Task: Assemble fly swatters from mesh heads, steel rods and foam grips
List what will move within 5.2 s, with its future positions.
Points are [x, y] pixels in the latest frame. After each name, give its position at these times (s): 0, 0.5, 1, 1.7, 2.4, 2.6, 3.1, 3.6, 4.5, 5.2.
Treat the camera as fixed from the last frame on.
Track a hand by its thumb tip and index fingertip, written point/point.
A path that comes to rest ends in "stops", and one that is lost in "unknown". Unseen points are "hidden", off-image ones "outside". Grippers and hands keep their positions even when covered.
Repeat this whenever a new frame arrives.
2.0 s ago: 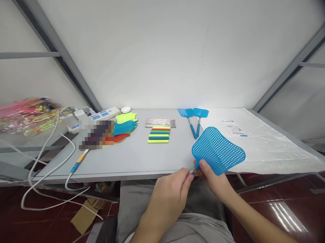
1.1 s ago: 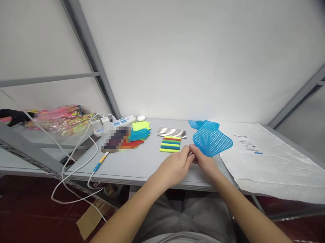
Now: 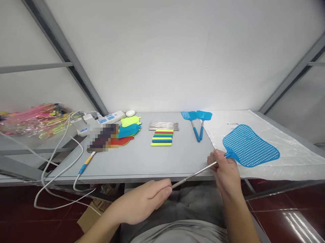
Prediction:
blue telescopic fly swatter: [201, 171] [204, 166] [225, 161] [216, 169] [220, 164] [226, 166] [227, 164] [237, 167] [240, 165] [241, 164]
left hand: [172, 190]/[162, 204] [169, 179]/[160, 188] [164, 169]/[161, 171] [164, 174]/[155, 176] [159, 171]/[151, 172] [148, 167]/[141, 171] [152, 165]/[146, 171] [147, 164]/[143, 169] [160, 173]/[162, 180] [144, 164]/[142, 174]
right hand: [213, 152]/[219, 166] [195, 159]/[202, 174] [227, 149]/[227, 166] [225, 157]/[231, 178] [218, 153]/[223, 171] [242, 152]/[250, 175] [205, 155]/[211, 169] [230, 154]/[238, 175] [209, 157]/[212, 175] [210, 155]/[217, 172]

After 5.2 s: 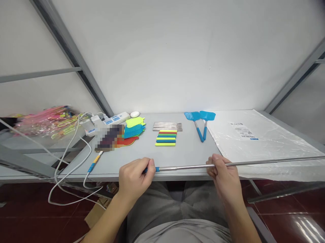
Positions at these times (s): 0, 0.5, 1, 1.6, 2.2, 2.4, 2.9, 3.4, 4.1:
blue telescopic fly swatter: [246, 163] [244, 167] [228, 162] [225, 160] [214, 165] [201, 161] [197, 155] [184, 163] [198, 156]
left hand: [150, 162]/[148, 172] [163, 165]/[160, 176] [149, 161]/[147, 169] [140, 156]/[138, 166] [151, 161]/[145, 174] [146, 158]/[140, 170] [147, 155]/[145, 164] [152, 159]/[154, 165] [172, 169]/[175, 167]
right hand: [215, 154]/[221, 171] [188, 161]/[194, 177] [224, 152]/[230, 170] [265, 151]/[250, 159] [212, 158]/[195, 153] [212, 156]/[199, 148] [242, 150]/[243, 143] [206, 161]/[206, 159] [208, 154]/[207, 162]

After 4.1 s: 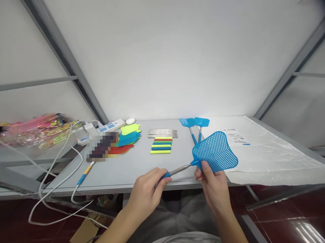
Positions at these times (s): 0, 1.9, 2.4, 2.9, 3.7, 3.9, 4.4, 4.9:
blue telescopic fly swatter: [192, 165] hidden [211, 132] [210, 133] [210, 133] [210, 133] [211, 131] [207, 130]
right hand: [202, 162]/[202, 170] [184, 164]/[188, 150] [185, 165]/[188, 151] [186, 166]/[187, 151] [189, 163]/[190, 152] [196, 158]/[197, 147] [200, 157]/[200, 146] [201, 158]/[200, 147]

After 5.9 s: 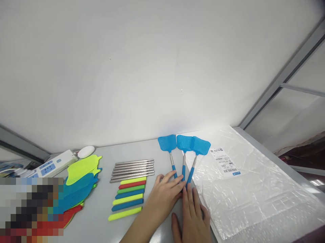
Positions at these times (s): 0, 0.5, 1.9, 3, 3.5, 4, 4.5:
neon yellow foam grip: [125, 214] [125, 214] [125, 214] [125, 214] [125, 214] [125, 214] [129, 223]
steel rod: hidden hidden hidden hidden hidden [124, 170] [118, 176]
left hand: [182, 191]/[187, 184] [180, 192]/[187, 184] [182, 192]/[186, 182] [179, 190]/[181, 178] [177, 186]/[180, 178] [117, 225]/[126, 217] [115, 242]/[115, 229]
right hand: [179, 212]/[184, 190] [185, 204]/[181, 187] [193, 185]/[186, 174] [193, 190]/[186, 173] [194, 189]/[186, 174] [179, 211]/[175, 194] [132, 167]/[136, 167]

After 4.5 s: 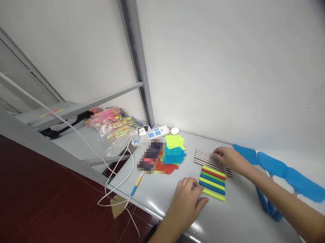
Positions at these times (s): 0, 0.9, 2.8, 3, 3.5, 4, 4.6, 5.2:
neon yellow foam grip: [213, 194] [214, 192] [279, 232] [272, 238] [253, 241] [219, 214] [223, 220] [219, 212]
steel rod: [211, 155] [208, 142] [298, 232] [289, 237] outside outside outside [266, 229]
neon yellow mesh swatter head: [175, 142] [175, 142] [172, 157] [175, 158] stops
left hand: [206, 200]/[205, 191] [200, 193]/[203, 192] [184, 171]/[185, 167] [190, 176]/[191, 172] [237, 234]/[239, 229] [211, 213]/[211, 215] [217, 218]/[216, 217] [216, 212]/[211, 217]
right hand: [215, 154]/[214, 156] [210, 145]/[210, 147] [274, 236]/[268, 227] [270, 237]/[259, 225] [250, 242]/[243, 230] outside/[250, 239] [258, 242]/[248, 235] outside/[324, 238]

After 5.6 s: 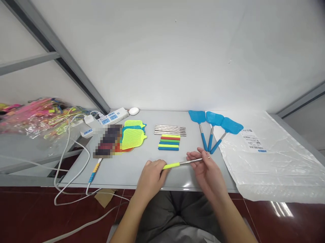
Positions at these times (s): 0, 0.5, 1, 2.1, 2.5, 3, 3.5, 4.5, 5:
neon yellow foam grip: [170, 166] [187, 164] hidden hidden [187, 156] [188, 157] [180, 162] [175, 157] [176, 157]
steel rod: [190, 161] [203, 155] [187, 159] [189, 154] [190, 147] [184, 147] [174, 156] [158, 158] [157, 158]
left hand: [168, 167]/[166, 172] [192, 165]/[194, 167] [189, 166]/[191, 169] [188, 165]/[196, 161] [188, 163]/[193, 161] [169, 154]/[173, 152] [171, 149]/[176, 155] [155, 159]/[155, 159] [150, 163]/[148, 153]
right hand: [205, 151]/[199, 149] [191, 149]/[189, 164] [175, 155]/[181, 167] [181, 152]/[184, 162] [185, 155]/[181, 150] [185, 156]/[179, 154] [178, 162]/[174, 166] [180, 162]/[176, 153] [183, 168]/[188, 152]

